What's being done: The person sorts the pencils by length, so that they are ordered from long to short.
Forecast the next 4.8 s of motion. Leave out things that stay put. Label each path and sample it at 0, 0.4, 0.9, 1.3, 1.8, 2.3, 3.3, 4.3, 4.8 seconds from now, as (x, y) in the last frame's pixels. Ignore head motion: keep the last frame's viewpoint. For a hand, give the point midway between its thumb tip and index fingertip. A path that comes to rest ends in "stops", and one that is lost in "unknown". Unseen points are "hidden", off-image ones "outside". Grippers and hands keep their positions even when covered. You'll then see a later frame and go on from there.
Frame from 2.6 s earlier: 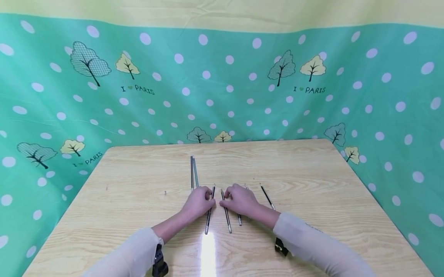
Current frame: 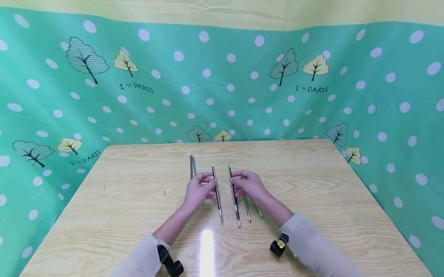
dark striped pencil: (216, 190) (219, 189) (218, 188) (216, 186) (211, 182) (207, 179) (203, 175) stops
left hand: (213, 179) (215, 178) (214, 176) (212, 175) (207, 171) (203, 168) (198, 164) stops

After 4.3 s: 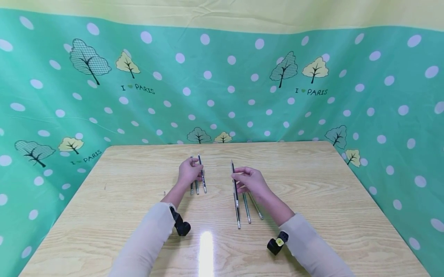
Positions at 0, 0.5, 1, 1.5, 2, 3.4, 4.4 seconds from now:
dark brown striped pencil: (234, 183) (235, 182) (237, 181) (237, 180) (234, 175) (225, 170) (218, 169)
right hand: (230, 174) (231, 174) (232, 173) (233, 171) (230, 167) (219, 161) (212, 160)

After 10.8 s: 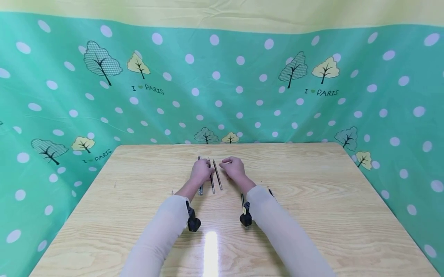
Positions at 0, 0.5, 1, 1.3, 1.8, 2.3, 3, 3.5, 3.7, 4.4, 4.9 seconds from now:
navy blue pencil: (244, 210) (244, 210) (244, 210) (244, 210) (244, 210) (244, 210) (244, 210) (244, 210) (244, 210) (244, 210) (235, 205)
left hand: (209, 167) (210, 166) (213, 167) (214, 168) (217, 171) (222, 177) (232, 192) (236, 199) (237, 201) (241, 204) (236, 201)
right hand: (218, 163) (221, 162) (226, 163) (229, 164) (233, 168) (240, 171) (248, 181) (253, 189) (253, 193) (254, 197) (254, 199)

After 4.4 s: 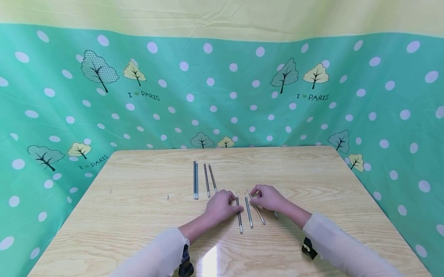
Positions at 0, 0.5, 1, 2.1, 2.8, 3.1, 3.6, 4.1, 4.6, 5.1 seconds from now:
navy blue pencil: (239, 213) (231, 208) (230, 207) (232, 197) (230, 196) (230, 195) (228, 189) (225, 180) (222, 174) (223, 174)
gold pencil: (256, 207) (256, 207) (256, 206) (250, 196) (245, 194) (245, 193) stops
left hand: (236, 207) (231, 204) (230, 202) (229, 189) (228, 187) (227, 186) (224, 179) (221, 170) (218, 164) (218, 166)
right hand: (248, 199) (248, 202) (249, 202) (245, 190) (241, 189) (240, 189) (242, 189) stops

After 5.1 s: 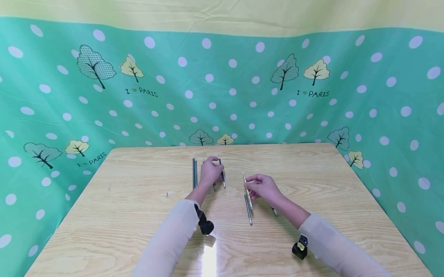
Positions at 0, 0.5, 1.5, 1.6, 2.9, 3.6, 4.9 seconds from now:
gold pencil: (247, 189) (248, 188) (249, 186) (249, 185) (247, 177) (244, 175) (236, 174)
right hand: (243, 185) (243, 184) (245, 179) (245, 179) (244, 169) (241, 167) (232, 167)

